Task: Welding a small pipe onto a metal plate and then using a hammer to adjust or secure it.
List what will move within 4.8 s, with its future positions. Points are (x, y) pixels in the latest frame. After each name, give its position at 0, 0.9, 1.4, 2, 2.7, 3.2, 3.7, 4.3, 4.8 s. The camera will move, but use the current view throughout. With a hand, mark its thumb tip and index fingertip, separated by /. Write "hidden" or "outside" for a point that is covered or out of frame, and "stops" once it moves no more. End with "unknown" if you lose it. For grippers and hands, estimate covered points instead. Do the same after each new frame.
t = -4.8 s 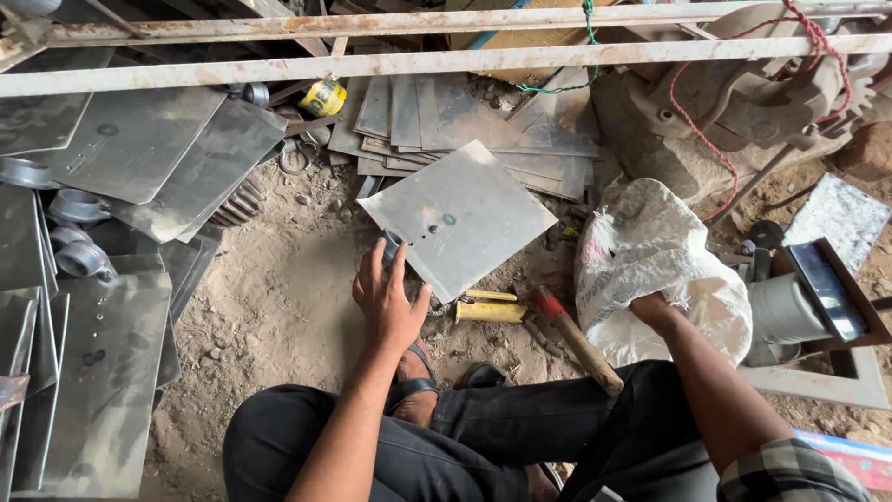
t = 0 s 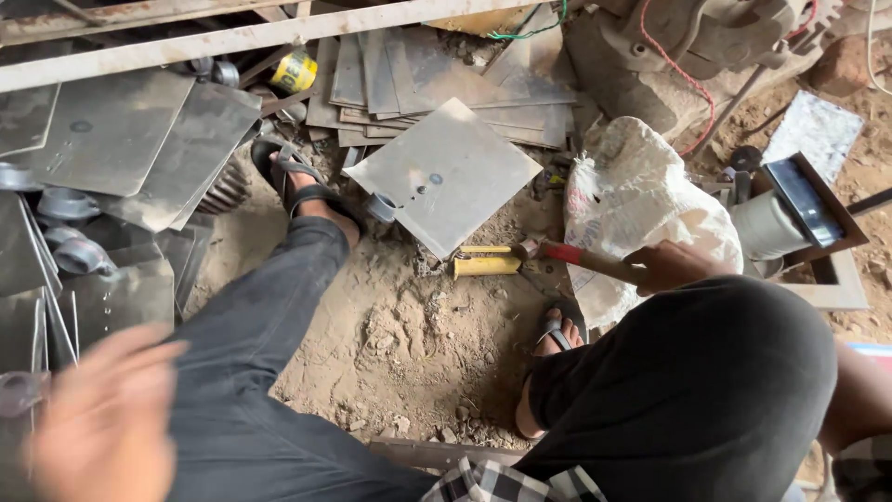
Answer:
white woven sack: (644, 216) (644, 216) (644, 216) (644, 216) (666, 190) (657, 195) (616, 252) (610, 243) (563, 181)
hammer with red and wooden handle: (578, 258) (521, 249) stops
right hand: (628, 273)/(621, 258) (591, 311)/(600, 303) (635, 371)/(631, 378) (721, 220)/(703, 179) (689, 228)/(681, 199) (698, 202)/(710, 210) (581, 354)/(591, 348) (597, 355)/(600, 342) (779, 372)/(778, 332)

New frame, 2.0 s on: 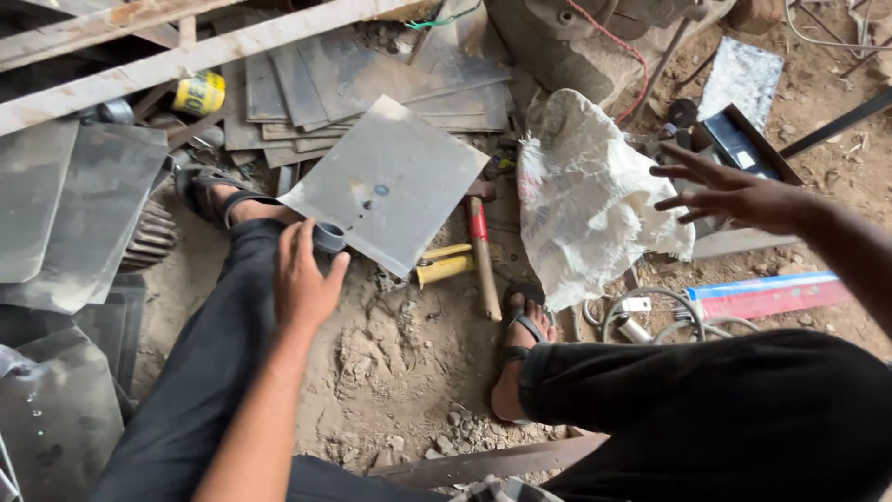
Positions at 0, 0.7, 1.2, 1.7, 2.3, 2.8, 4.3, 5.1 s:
white woven sack: (592, 195) (616, 163) (609, 172) (579, 240) (572, 235) (514, 169) (544, 216) hidden
left hand: (345, 257)/(310, 216) (329, 279)/(302, 238) (339, 284)/(310, 244) (336, 283)/(307, 244) (575, 338)/(562, 269) (459, 145)/(454, 152) (559, 306)/(547, 275) (425, 348)/(386, 311)
right hand: (678, 195)/(653, 154) (644, 200)/(632, 171) (651, 175)/(662, 180) (558, 351)/(567, 342) (576, 356)/(576, 340) (747, 335)/(740, 294) (586, 258)/(563, 222) unknown

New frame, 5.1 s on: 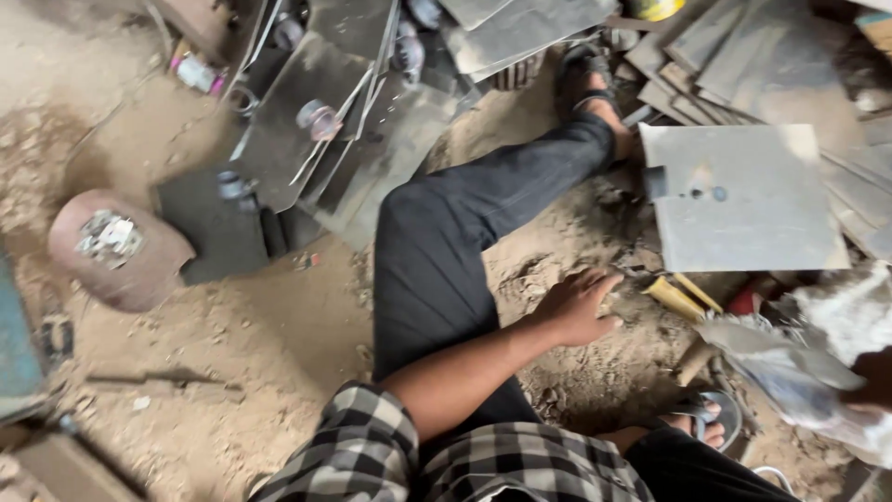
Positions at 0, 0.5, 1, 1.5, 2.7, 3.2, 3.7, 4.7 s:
square metal plate with pipe socket: (743, 197) (743, 197) (743, 197) (743, 197) (743, 197) (743, 197) (716, 210) (687, 268)
white woven sack: hidden hidden (819, 353) (809, 346) outside hidden hidden outside
left hand: (614, 324)/(616, 274) (620, 302)/(611, 230) (605, 305)/(595, 236) (614, 309)/(607, 242) (620, 346)/(625, 287) (635, 321)/(639, 263) (662, 207)/(636, 203) (596, 256)/(588, 261)

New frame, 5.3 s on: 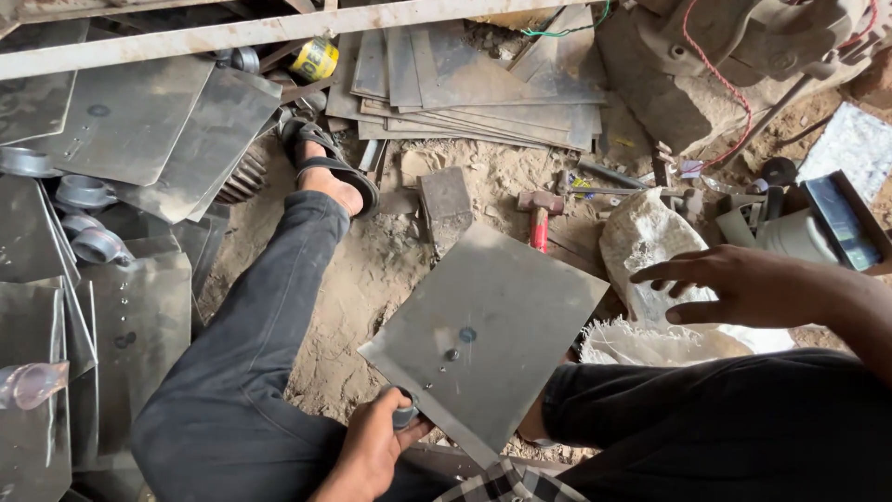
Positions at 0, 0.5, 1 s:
square metal plate with pipe socket: (484, 342) (515, 292) (471, 172)
left hand: (405, 398)/(415, 403) (429, 331)/(433, 340) (398, 194)/(397, 199)
right hand: (666, 318)/(629, 274) (674, 307)/(639, 266) (679, 291)/(647, 254)

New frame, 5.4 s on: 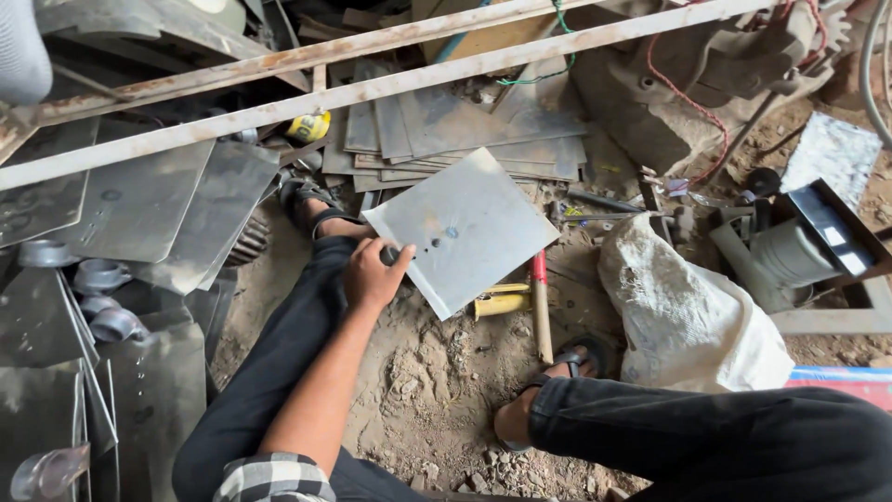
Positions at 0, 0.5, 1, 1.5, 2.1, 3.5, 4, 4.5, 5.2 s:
square metal plate with pipe socket: (463, 231) (460, 230) (498, 225) (574, 199) stops
white woven sack: (686, 314) (686, 314) (686, 314) (696, 294) (717, 244) (680, 193) (593, 135) (683, 150) (679, 280)
left hand: (410, 246)/(391, 248) (415, 271)/(389, 231) (417, 266)/(389, 220) (419, 269)/(392, 223) (499, 274)/(467, 220) (593, 110)/(592, 99) (507, 70)/(492, 66) (591, 65)/(583, 61) (607, 308)/(613, 255)

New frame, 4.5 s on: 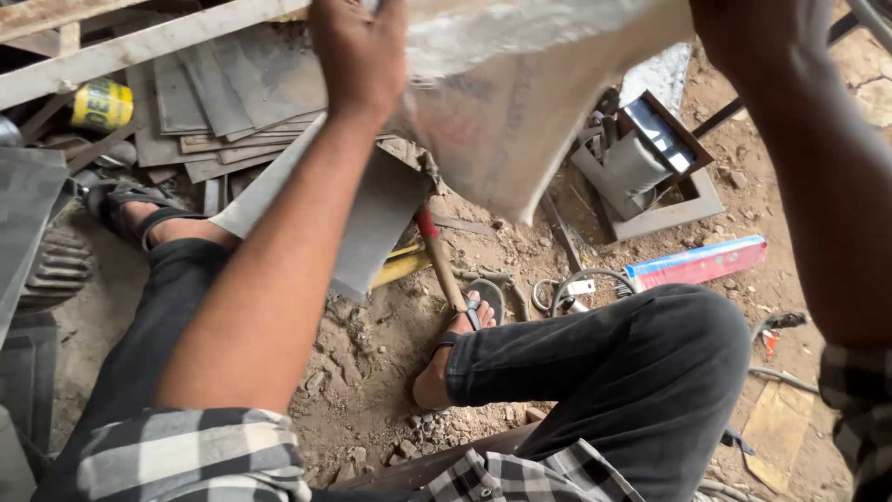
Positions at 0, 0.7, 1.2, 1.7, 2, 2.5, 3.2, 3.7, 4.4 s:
white woven sack: (509, 91) (539, 228) (507, 216) (511, 235) (502, 209) (484, 219) (485, 217) (508, 209) (539, 214)
left hand: (397, 1)/outside (486, 267)/(482, 211) (461, 218)/(483, 224) (481, 280)/(494, 246) (463, 253)/(431, 214) (469, 223)/(450, 179) (421, 204)/(430, 188) (476, 208)/(482, 207) (475, 217)/(483, 197)
right hand: outside (589, 257)/(579, 229) (534, 265)/(526, 210) (513, 226)/(533, 216) (541, 204)/(535, 204) (540, 171)/(529, 186) (516, 246)/(532, 189) (549, 193)/(544, 193) (588, 227)/(586, 199)

